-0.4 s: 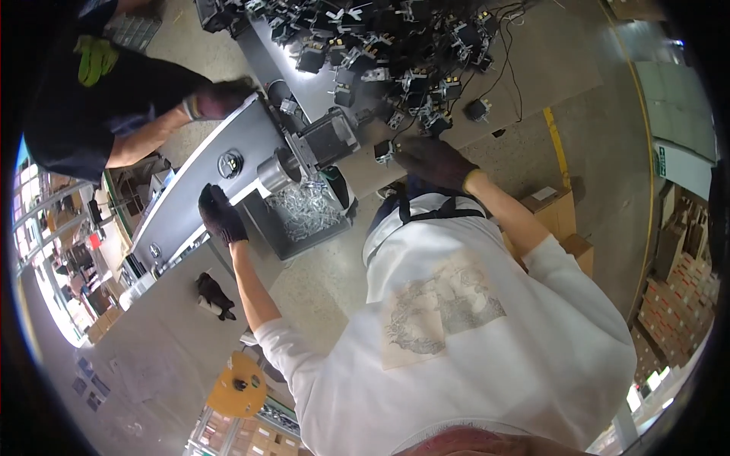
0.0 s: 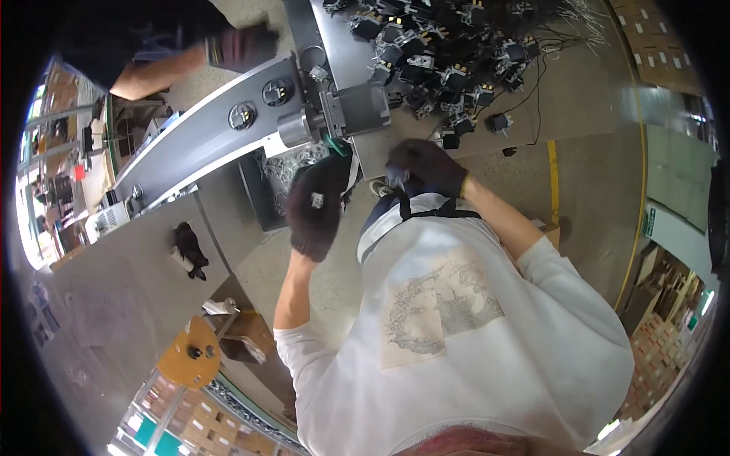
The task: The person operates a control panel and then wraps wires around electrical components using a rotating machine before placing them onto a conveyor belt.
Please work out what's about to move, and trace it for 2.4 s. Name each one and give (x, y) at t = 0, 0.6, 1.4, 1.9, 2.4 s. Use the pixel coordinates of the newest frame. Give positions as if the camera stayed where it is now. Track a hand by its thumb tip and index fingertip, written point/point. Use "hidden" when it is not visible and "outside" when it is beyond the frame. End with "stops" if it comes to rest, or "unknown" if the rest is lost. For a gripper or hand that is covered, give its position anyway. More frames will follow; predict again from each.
black electrical component with long wire: (396, 177) (367, 281) (347, 347) (345, 317) (337, 175)
left hand: (335, 177)/(329, 158) (328, 250)/(332, 232) (352, 345)/(355, 347) (353, 313)/(355, 313) (335, 172)/(335, 175)
right hand: (394, 170)/(389, 164) (417, 150)/(401, 145) (289, 167)/(292, 189) (301, 191)/(309, 209) (324, 176)/(329, 166)

